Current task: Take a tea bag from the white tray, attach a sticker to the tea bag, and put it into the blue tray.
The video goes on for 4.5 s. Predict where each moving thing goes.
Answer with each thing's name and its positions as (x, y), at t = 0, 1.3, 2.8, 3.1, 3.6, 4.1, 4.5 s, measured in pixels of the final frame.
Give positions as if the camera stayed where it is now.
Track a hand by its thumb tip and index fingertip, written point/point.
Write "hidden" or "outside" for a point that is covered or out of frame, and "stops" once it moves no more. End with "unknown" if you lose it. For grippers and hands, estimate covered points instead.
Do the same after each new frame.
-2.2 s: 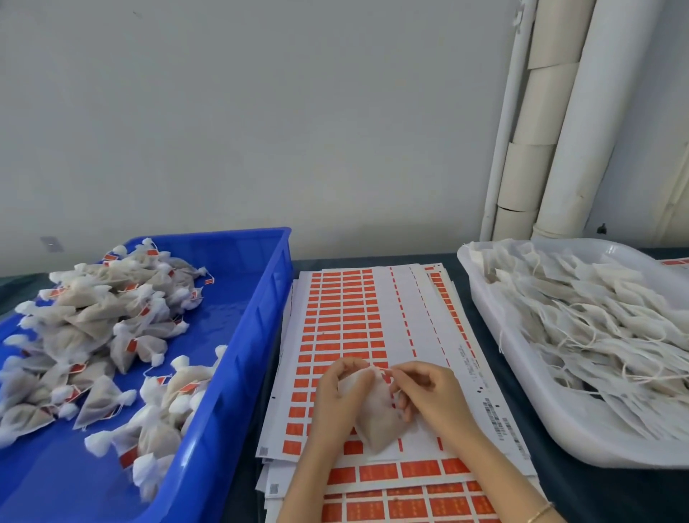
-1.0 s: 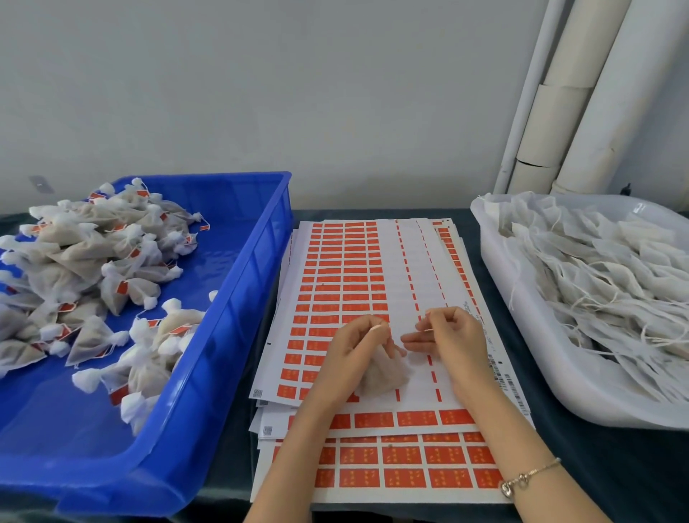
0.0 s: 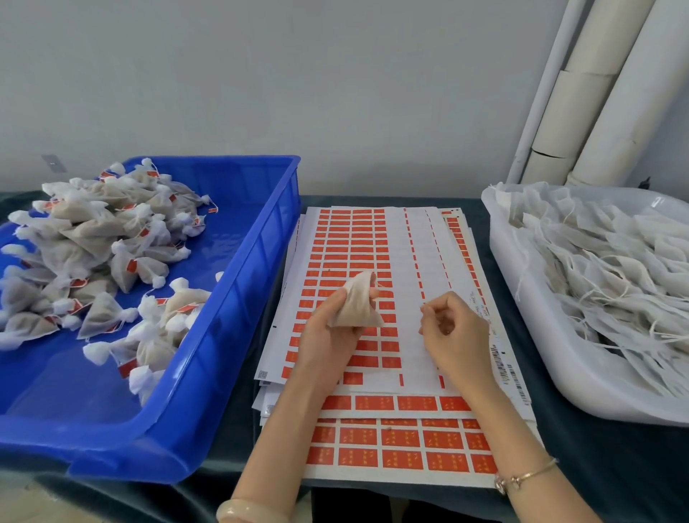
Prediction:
white drawstring tea bag: (357, 304) (381, 326) (375, 334) (380, 335) (382, 334) (366, 332) (372, 331)
left hand: (349, 287)/(365, 276) (381, 304)/(395, 304) (385, 310)/(394, 311) (388, 318)/(396, 323) (384, 305)/(393, 303) (379, 303)/(381, 306) (399, 322)/(396, 317)
right hand: (419, 306)/(423, 309) (390, 312)/(393, 308) (391, 328)/(391, 303) (387, 332)/(390, 305) (382, 328)/(394, 311) (385, 328)/(389, 325) (407, 312)/(414, 315)

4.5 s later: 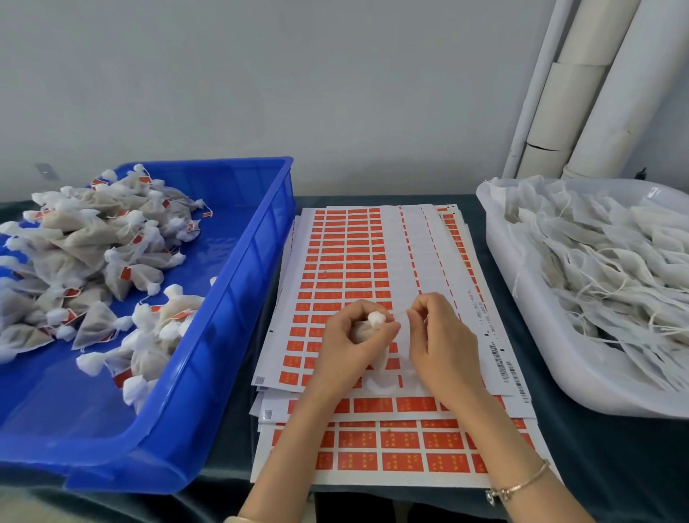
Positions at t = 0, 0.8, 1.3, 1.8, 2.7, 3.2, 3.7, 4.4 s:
white drawstring tea bag: (369, 332) (338, 320) (342, 329) (355, 337) (368, 341) (358, 334) (309, 323) (332, 332)
red sticker label: (392, 363) (392, 363) (392, 363) (392, 363) (391, 368) (386, 358) (356, 328) (393, 320)
left hand: (396, 323)/(393, 317) (337, 289)/(340, 288) (362, 314)/(379, 310) (405, 375)/(391, 346) (403, 366)/(398, 353) (394, 356)/(388, 349) (359, 325)/(352, 323) (348, 318)/(335, 276)
right hand: (404, 312)/(412, 314) (398, 316)/(404, 320) (400, 389)/(396, 324) (407, 381)/(396, 342) (407, 375)/(396, 337) (408, 377)/(397, 340) (405, 380)/(395, 340) (393, 312)/(400, 308)

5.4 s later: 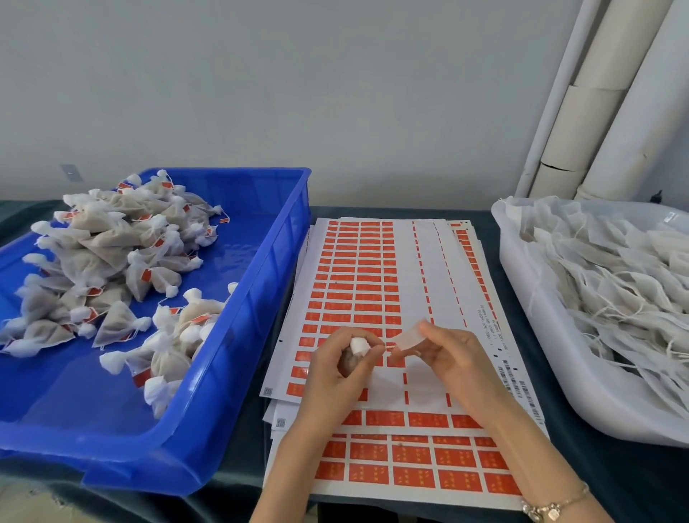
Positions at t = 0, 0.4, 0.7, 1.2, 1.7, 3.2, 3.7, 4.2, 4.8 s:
red sticker label: (408, 339) (408, 336) (397, 354) (391, 355) (394, 358) (392, 351) (390, 353) (383, 348) (382, 351)
left hand: (382, 346)/(383, 342) (397, 359)/(397, 355) (402, 363)/(400, 356) (394, 356)/(393, 353) (391, 353)/(392, 356) (389, 346)/(387, 346) (382, 346)/(389, 353) (373, 339)/(377, 344) (372, 338)/(376, 346)
right hand: (415, 321)/(391, 326) (414, 322)/(415, 323) (393, 346)/(391, 343) (393, 348)/(393, 342) (397, 347)/(395, 331) (394, 341)/(392, 335) (397, 347)/(392, 335) (393, 356)/(387, 340) (391, 359)/(382, 346)

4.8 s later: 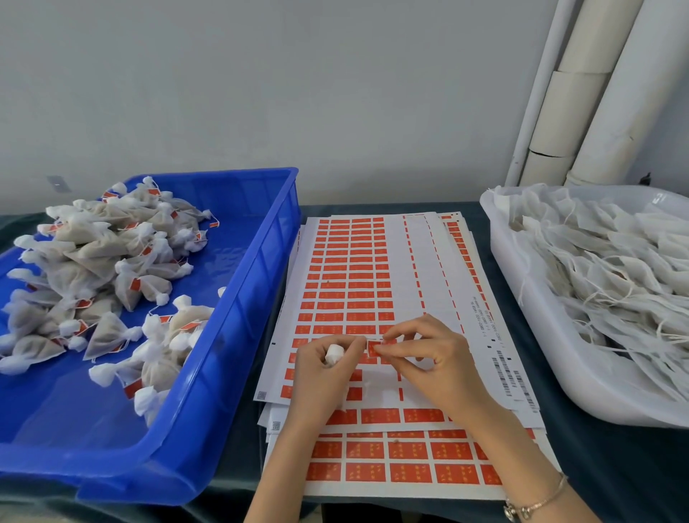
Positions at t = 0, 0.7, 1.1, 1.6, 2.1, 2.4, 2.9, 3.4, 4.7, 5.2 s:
white drawstring tea bag: (334, 355) (343, 360) (352, 361) (355, 353) (321, 325) (210, 279) (206, 301) (203, 319) stops
white drawstring tea bag: hidden hidden hidden hidden hidden hidden hidden hidden (677, 308) (603, 231)
left hand: (364, 336)/(368, 344) (377, 346)/(386, 347) (383, 350)/(386, 349) (356, 334)/(350, 317) (324, 331)/(321, 314) (184, 283)/(193, 270) (265, 272)/(259, 237) (594, 317)/(585, 298) (681, 295)/(653, 274) (602, 199)/(590, 207)
right hand: (384, 356)/(374, 343) (377, 352)/(375, 338) (384, 349)/(380, 345) (380, 346)/(378, 329) (308, 318)/(309, 307) (201, 292)/(195, 273) (281, 308)/(274, 296) (584, 333)/(580, 309) (675, 249)/(672, 253) (649, 169)/(640, 173)

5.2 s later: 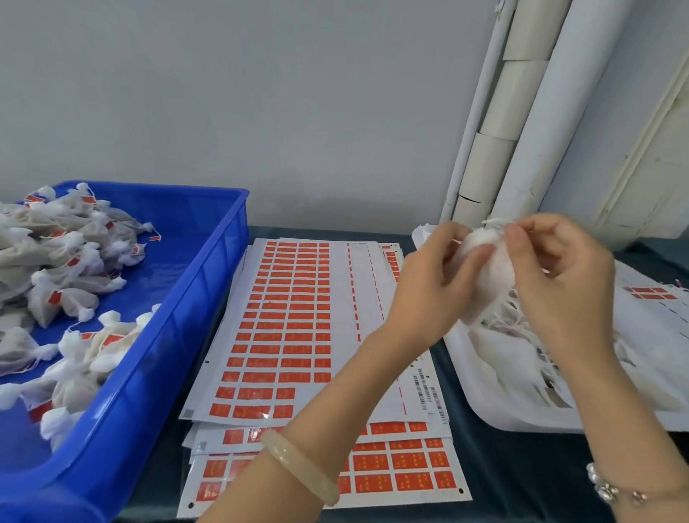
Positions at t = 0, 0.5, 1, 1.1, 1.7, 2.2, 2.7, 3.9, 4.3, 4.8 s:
white drawstring tea bag: (484, 270) (307, 335) (308, 366) (312, 364) (311, 354) (304, 366) (306, 369) (319, 372) (326, 370) (283, 339)
left hand: (484, 245)/(477, 250) (315, 317)/(318, 320) (318, 337)/(318, 346) (320, 337)/(316, 339) (299, 328)/(313, 345) (326, 337)/(322, 338) (327, 340)/(322, 335) (321, 340)/(340, 348) (323, 354)/(344, 360) (278, 320)/(299, 315)
right hand: (512, 226)/(507, 228) (314, 312)/(313, 309) (323, 326)/(320, 327) (329, 322)/(326, 323) (341, 316)/(334, 318) (327, 329)/(325, 331) (328, 324)/(324, 326) (370, 311)/(367, 311) (392, 306)/(387, 303) (334, 325)/(335, 333)

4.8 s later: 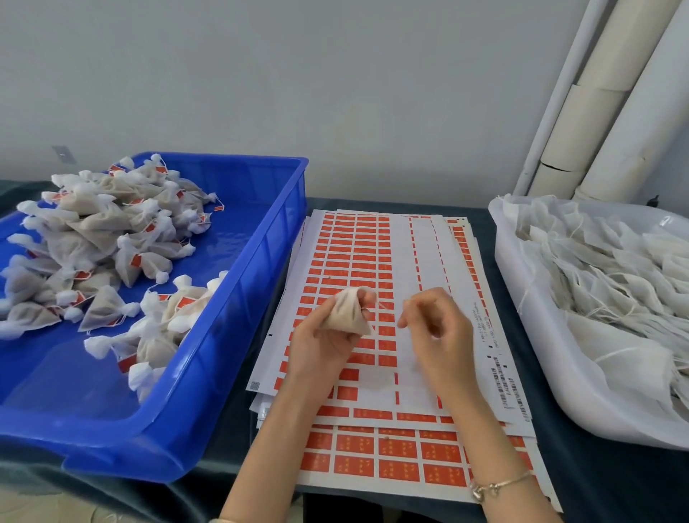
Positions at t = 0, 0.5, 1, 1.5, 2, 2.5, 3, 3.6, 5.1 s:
white drawstring tea bag: (348, 314) (364, 311) (374, 317) (368, 318) (374, 321) (370, 325) (368, 322) (375, 329) (371, 343)
left hand: (343, 294)/(366, 290) (367, 317)/(384, 313) (378, 322)/(393, 323) (364, 303)/(383, 296) (367, 306)/(379, 303) (362, 304)/(375, 305) (359, 302)/(373, 307) (375, 313)/(380, 303) (379, 313)/(384, 320)
right hand: (403, 302)/(404, 311) (373, 326)/(370, 325) (372, 326)/(370, 318) (370, 316)/(368, 302) (379, 314)/(387, 304) (382, 323)/(383, 322) (380, 322)/(378, 313) stops

